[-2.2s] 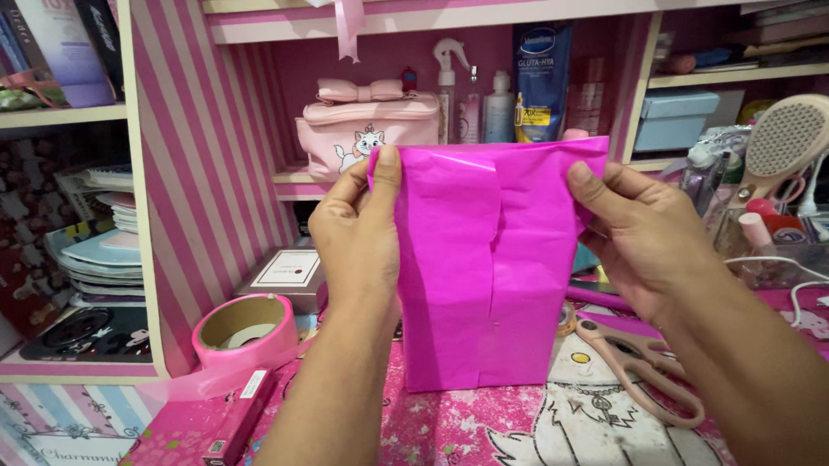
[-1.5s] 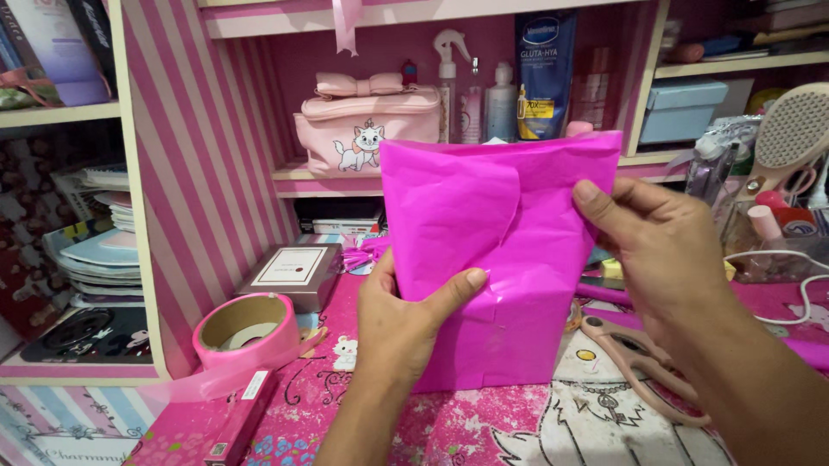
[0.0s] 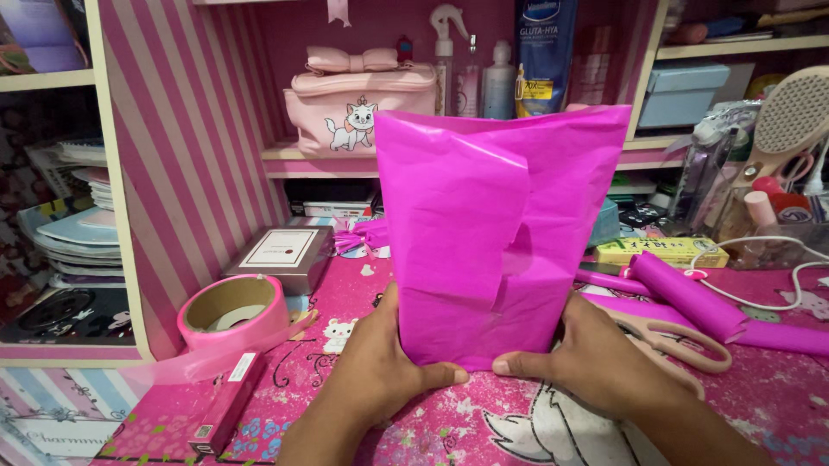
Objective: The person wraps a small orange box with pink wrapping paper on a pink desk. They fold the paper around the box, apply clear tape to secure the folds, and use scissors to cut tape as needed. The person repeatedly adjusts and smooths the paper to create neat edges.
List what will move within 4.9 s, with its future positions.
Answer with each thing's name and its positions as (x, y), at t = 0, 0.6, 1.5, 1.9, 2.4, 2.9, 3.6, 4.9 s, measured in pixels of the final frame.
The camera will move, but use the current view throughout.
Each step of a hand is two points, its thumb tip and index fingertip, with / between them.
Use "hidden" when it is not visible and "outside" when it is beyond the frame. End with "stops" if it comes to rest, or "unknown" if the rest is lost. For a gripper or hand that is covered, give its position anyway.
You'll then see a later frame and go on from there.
box wrapped in pink paper: (490, 246) (472, 274) (474, 301) (467, 299) (465, 301) (469, 300) (483, 366) (483, 366)
small roll of clear tape: hidden hidden hidden hidden hidden hidden (521, 242) (502, 271)
left hand: (468, 378)/(431, 277) (477, 325)/(402, 237) (454, 395)/(437, 329) (454, 374)/(426, 323) (452, 367)/(429, 327) (453, 375)/(435, 328) (473, 237)/(464, 225) (494, 257)/(506, 293)
right hand: (490, 364)/(504, 295) (517, 297)/(535, 239) (532, 385)/(543, 362) (521, 357)/(537, 354) (516, 351)/(547, 332) (556, 313)/(547, 293) (537, 255)/(533, 259) (529, 265)/(511, 251)

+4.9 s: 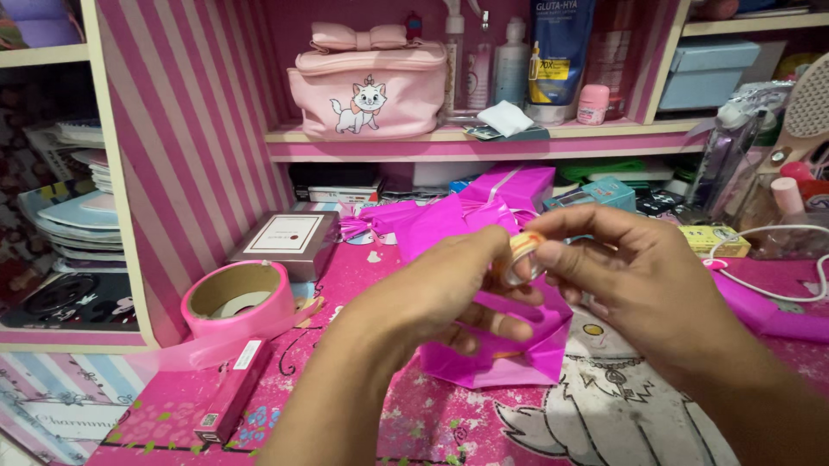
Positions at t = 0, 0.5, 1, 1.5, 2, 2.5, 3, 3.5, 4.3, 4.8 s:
small roll of clear tape: (521, 258) (545, 241) (545, 247) (558, 214) (561, 225) (570, 214) (568, 220) (575, 208) (554, 251) (565, 252)
left hand: (512, 244)/(523, 281) (512, 232)/(540, 275) (525, 235)/(534, 285) (530, 197)/(552, 259) (528, 206)/(562, 260) (544, 200)/(580, 269) (542, 207)/(584, 260) (555, 198)/(576, 263) (558, 245)/(550, 255) (566, 245)/(569, 250)
right hand: (548, 252)/(529, 237) (574, 234)/(551, 223) (571, 242)/(550, 233) (590, 211)/(555, 234) (602, 205)/(567, 212) (602, 213)/(554, 229) (583, 231)/(558, 242) (576, 224)/(546, 247) (594, 229)/(561, 259) (616, 236)/(569, 253)

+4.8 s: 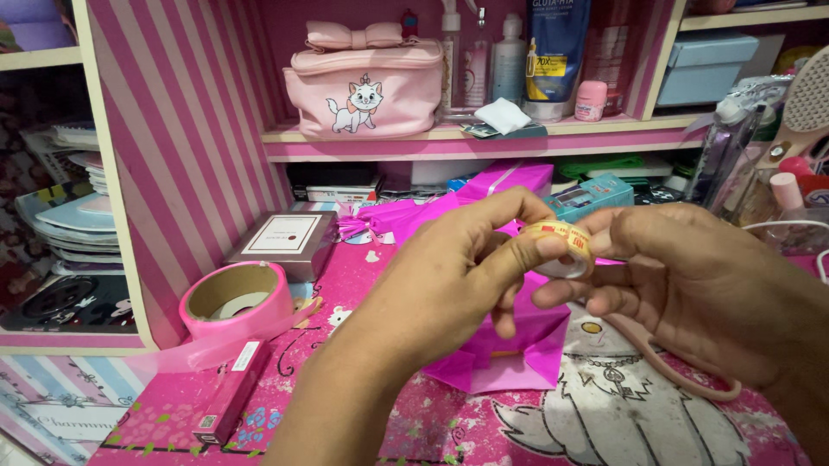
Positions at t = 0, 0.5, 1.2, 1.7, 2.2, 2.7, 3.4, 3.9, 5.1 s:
small roll of clear tape: (558, 250) (556, 252) (551, 244) (530, 266) (514, 281) (529, 242) (465, 252) hidden hidden
pale pink scissors: (644, 343) (644, 343) (644, 343) (644, 343) (644, 343) (644, 343) (644, 343) (644, 343) (624, 330)
left hand: (557, 242)/(561, 248) (551, 240)/(561, 253) (545, 230)/(561, 245) (515, 231)/(527, 268) (506, 240)/(508, 294) (567, 266)/(521, 244) (466, 188)/(478, 260) (537, 251)/(515, 298) (521, 222)/(516, 197)
right hand: (609, 233)/(563, 251) (605, 223)/(559, 248) (599, 228)/(573, 249) (574, 229)/(550, 245) (544, 247)/(544, 263) (552, 202)/(540, 229) (577, 211)/(564, 234) (561, 207)/(540, 236) (631, 352)/(627, 297)

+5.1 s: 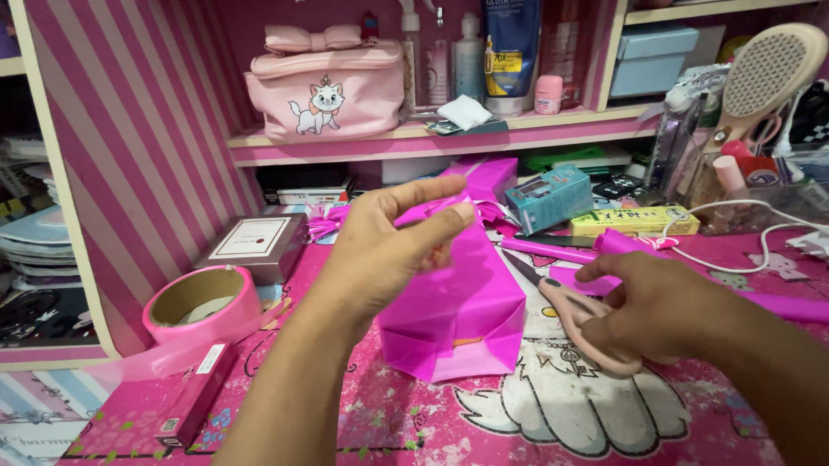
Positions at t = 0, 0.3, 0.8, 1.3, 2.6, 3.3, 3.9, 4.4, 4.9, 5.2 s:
box wrapped in pink paper: (456, 298) (456, 298) (456, 298) (456, 298) (456, 298) (427, 297) (421, 293) stops
small roll of clear tape: hidden (444, 210) (408, 258) (392, 268) hidden (345, 392) stops
pale pink scissors: (576, 315) (609, 292) (585, 272) (565, 275) hidden (576, 329) stops
left hand: (470, 215)/(468, 192) (464, 214)/(459, 173) (437, 230)/(438, 185) (427, 242)/(418, 177) (377, 308)/(338, 275) (384, 360)/(348, 302) (430, 337)/(413, 326) (442, 339)/(442, 318) stops
right hand: (588, 335)/(586, 284) (597, 312)/(600, 286) (580, 296)/(578, 282) (573, 309)/(570, 288) (482, 361)/(499, 210) (479, 361)/(468, 263) (472, 326)/(470, 246) (477, 319)/(486, 237) (500, 298)/(494, 290) (471, 329)/(465, 299)

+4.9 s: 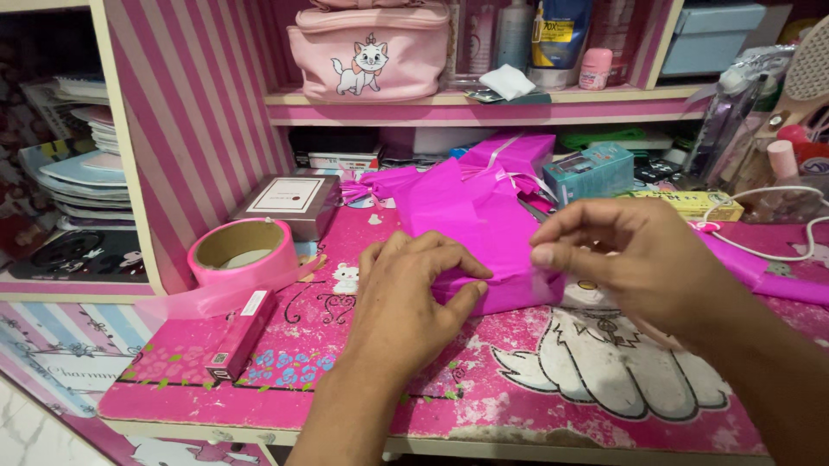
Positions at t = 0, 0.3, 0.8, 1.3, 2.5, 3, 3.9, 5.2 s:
box wrapped in pink paper: (477, 238) (475, 236) (469, 236) (466, 233) (484, 250) (493, 196) (518, 188) (519, 247)
left hand: (482, 294)/(480, 277) (478, 295)/(479, 276) (477, 293)/(475, 275) (490, 305)/(474, 273) (442, 229)/(418, 239) (452, 175)/(439, 190) (471, 131)/(462, 117) (408, 235)/(444, 217)
right hand: (543, 259)/(536, 252) (509, 289)/(505, 260) (497, 293)/(497, 254) (498, 287)/(494, 248) (530, 202)/(555, 233) (531, 187)/(535, 188) (545, 183)/(544, 166) (614, 228)/(576, 218)

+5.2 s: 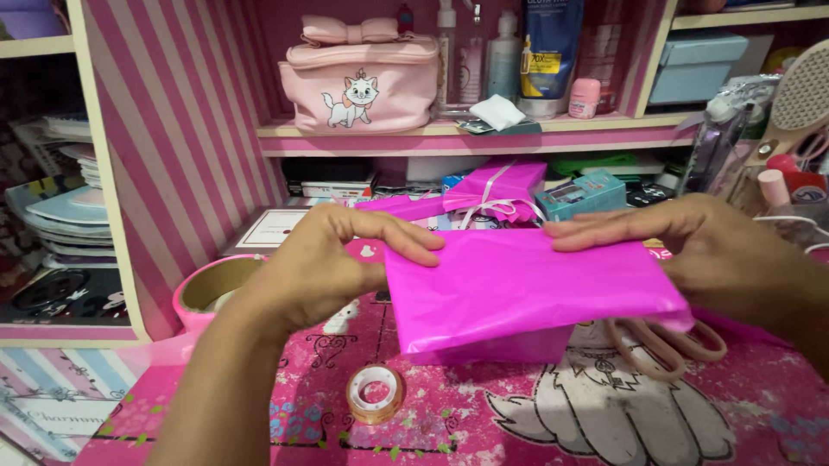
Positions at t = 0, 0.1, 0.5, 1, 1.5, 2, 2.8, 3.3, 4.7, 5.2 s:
box wrapped in pink paper: (512, 287) (508, 287) (508, 261) (502, 273) (499, 284) (540, 267) (530, 271) (504, 263) (505, 292) (503, 294)
left hand: (398, 278)/(434, 260) (409, 278)/(426, 257) (417, 232)/(404, 247) (410, 225)/(397, 251) (403, 233)/(381, 265) (497, 255)/(510, 245) (497, 245)/(428, 206) (441, 244)/(441, 222) (430, 303)/(442, 266) (455, 294)/(465, 260)
right hand: (608, 267)/(569, 255) (607, 264)/(579, 260) (607, 224)/(605, 255) (588, 215)/(592, 247) (577, 230)/(595, 261) (573, 219)/(582, 248) (541, 237)/(539, 250) (551, 237)/(544, 255) (601, 294)/(587, 264) (583, 290)/(582, 262)

